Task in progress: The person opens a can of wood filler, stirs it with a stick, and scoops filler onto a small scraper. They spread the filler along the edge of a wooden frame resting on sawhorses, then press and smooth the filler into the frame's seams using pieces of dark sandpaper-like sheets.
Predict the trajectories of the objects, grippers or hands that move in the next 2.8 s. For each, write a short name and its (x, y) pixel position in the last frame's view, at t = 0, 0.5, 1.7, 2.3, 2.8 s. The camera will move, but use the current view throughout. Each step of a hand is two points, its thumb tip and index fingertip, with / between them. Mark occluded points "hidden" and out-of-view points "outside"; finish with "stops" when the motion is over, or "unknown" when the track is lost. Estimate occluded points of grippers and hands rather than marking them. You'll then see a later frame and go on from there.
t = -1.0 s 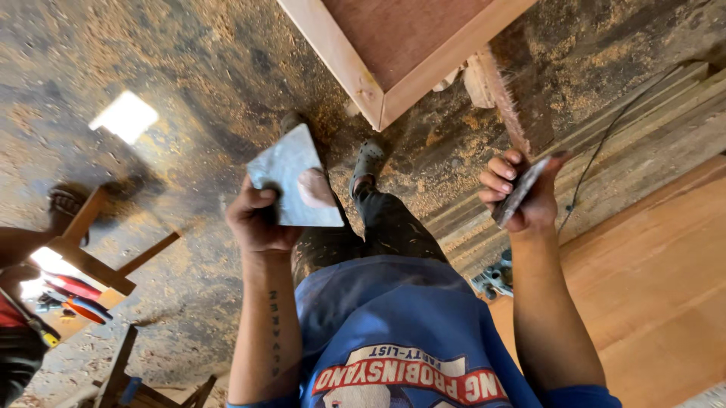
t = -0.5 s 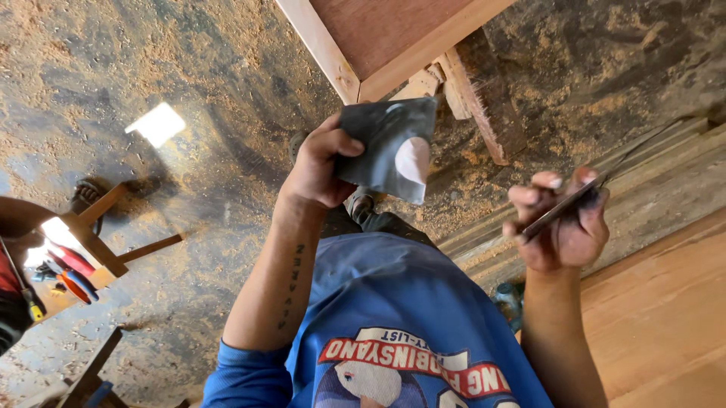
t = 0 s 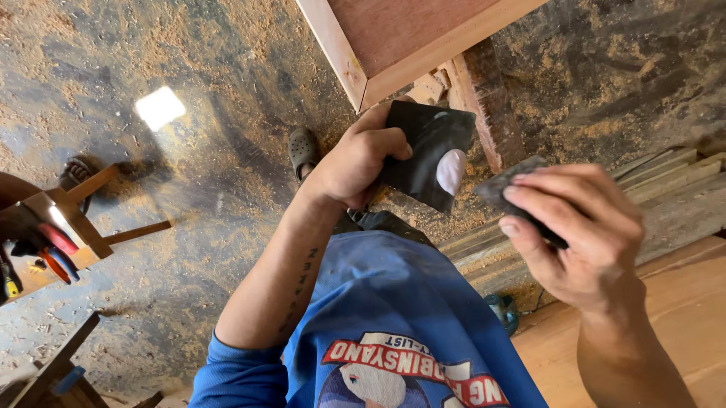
large dark square scraper with filler: (429, 153) (417, 140) (371, 11) (372, 9) (351, 12)
small dark scraper sheet: (522, 198) (456, 161) (429, 77) (462, 62) (462, 71)
left hand: (405, 144)/(423, 121) (400, 133)/(411, 129) (363, 34)/outside (354, 36)/(357, 13) (336, 35)/(337, 17)
right hand: (504, 214)/(515, 191) (447, 178)/(451, 158) (416, 105)/(415, 95) (448, 90)/(447, 79) (440, 100)/(439, 86)

